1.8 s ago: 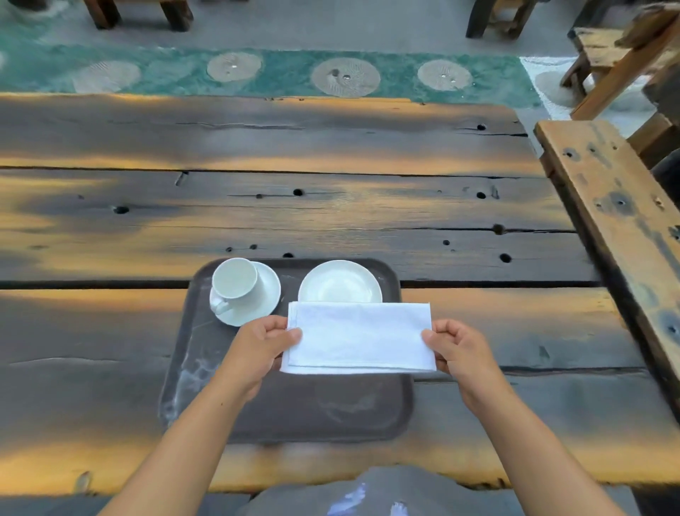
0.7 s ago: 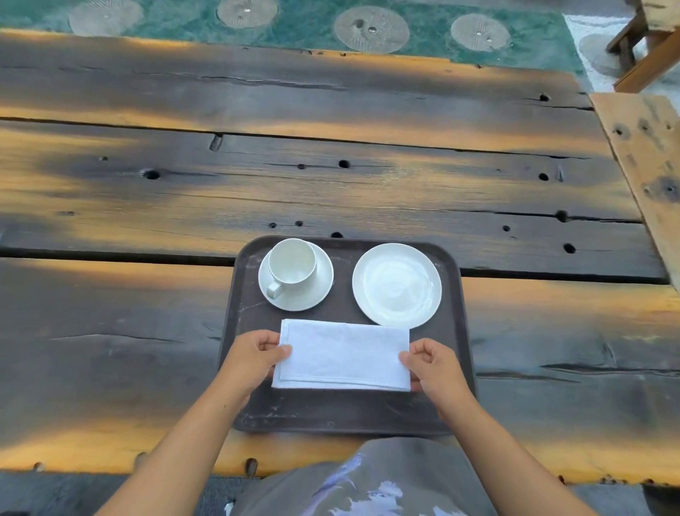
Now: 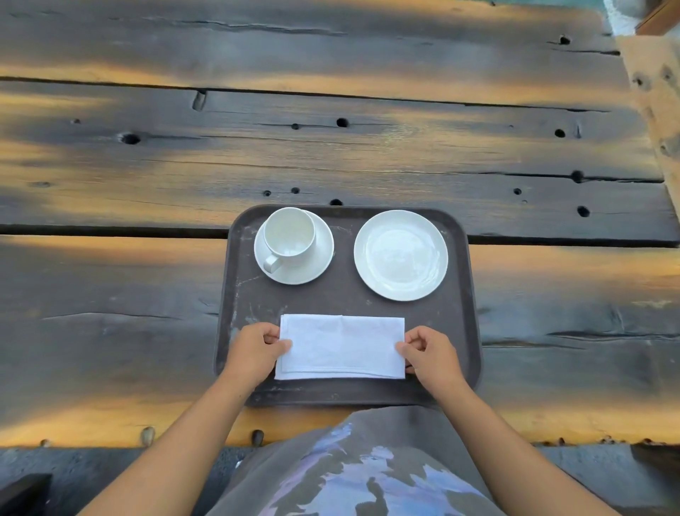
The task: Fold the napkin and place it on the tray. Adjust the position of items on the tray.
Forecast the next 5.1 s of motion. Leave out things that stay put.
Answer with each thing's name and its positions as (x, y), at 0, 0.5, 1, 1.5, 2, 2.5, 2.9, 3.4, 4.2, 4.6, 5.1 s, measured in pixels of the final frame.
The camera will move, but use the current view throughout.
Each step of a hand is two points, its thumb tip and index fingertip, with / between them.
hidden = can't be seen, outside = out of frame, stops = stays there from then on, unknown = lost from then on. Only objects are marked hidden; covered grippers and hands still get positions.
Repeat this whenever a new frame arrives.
left hand: (288, 341)/(288, 339) (290, 337)/(282, 337) (291, 350)/(283, 351) (291, 352)/(279, 353) (296, 324)/(290, 305) (290, 312)/(285, 292) (259, 282)/(253, 255) (276, 268)/(280, 209) (294, 270)/(276, 221) (296, 266)/(275, 220) (298, 266)/(272, 222)
right hand: (402, 346)/(404, 348) (401, 339)/(406, 345) (404, 358)/(408, 363) (404, 357)/(409, 360) (384, 322)/(390, 312) (366, 308)/(373, 299) (320, 264)/(327, 244) (292, 254)/(309, 217) (308, 252)/(298, 215) (309, 250)/(294, 217) (309, 248)/(291, 214)

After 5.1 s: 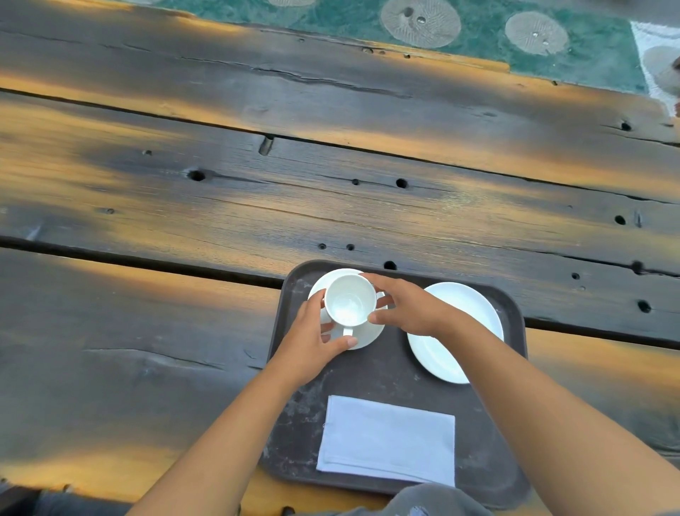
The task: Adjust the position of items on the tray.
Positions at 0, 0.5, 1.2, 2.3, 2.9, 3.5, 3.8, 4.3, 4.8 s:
white cup: (350, 301) (350, 301) (350, 302) (351, 303) (350, 304) (335, 297) (331, 296) stops
white saucer: (347, 310) (347, 310) (347, 310) (347, 310) (347, 309) (334, 304) (330, 303) stops
left hand: (357, 338)/(334, 286) (358, 338)/(334, 285) (355, 338)/(331, 285) (313, 305)/(300, 289) (308, 308)/(303, 311) (293, 305)/(292, 314) (289, 303)/(288, 315) (286, 302)/(287, 314) (291, 304)/(289, 306)
right hand: (369, 319)/(353, 279) (368, 317)/(353, 277) (367, 317)/(355, 275) (378, 319)/(389, 298) (389, 322)/(387, 329) (376, 314)/(375, 321) (372, 313)/(370, 320) stops

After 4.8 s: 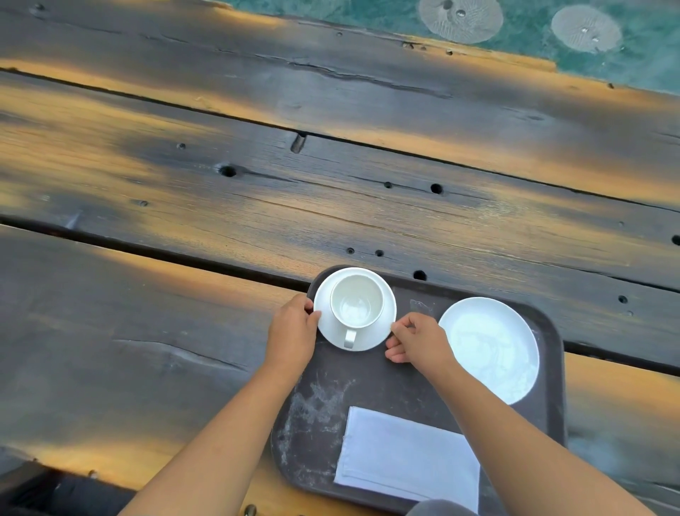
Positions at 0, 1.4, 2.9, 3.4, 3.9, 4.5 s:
white plate: (488, 351) (488, 351) (495, 353) (503, 356) stops
left hand: (316, 309)/(314, 311) (450, 383)/(438, 356) (445, 348)/(436, 357) (454, 358)/(449, 351) (466, 390)/(451, 355) (430, 422)/(419, 382)
right hand: (398, 325)/(395, 334) (536, 411)/(539, 399) (559, 376)/(555, 383) (559, 384)/(561, 390) (525, 410)/(535, 383) (481, 444)/(485, 412)

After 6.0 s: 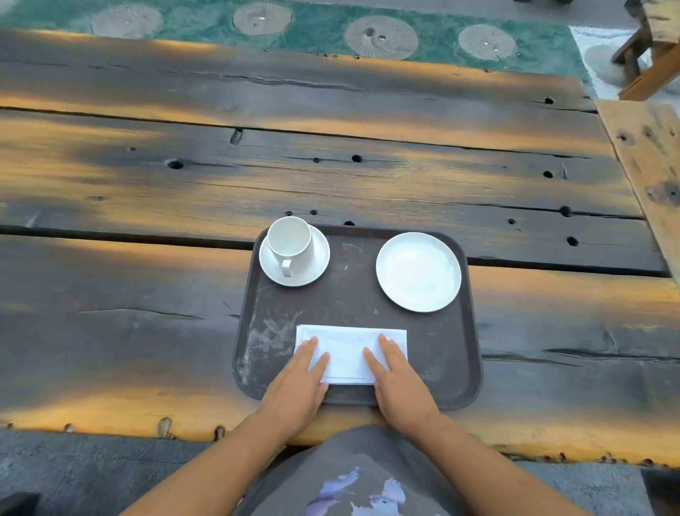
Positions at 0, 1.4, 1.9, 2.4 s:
white folded napkin: (350, 355) (343, 333) (341, 339) (340, 338)
left hand: (326, 377)/(326, 345) (315, 357)/(317, 326) (312, 363)/(316, 333) (303, 361)/(314, 331)
right hand: (383, 374)/(369, 342) (362, 362)/(361, 324) stops

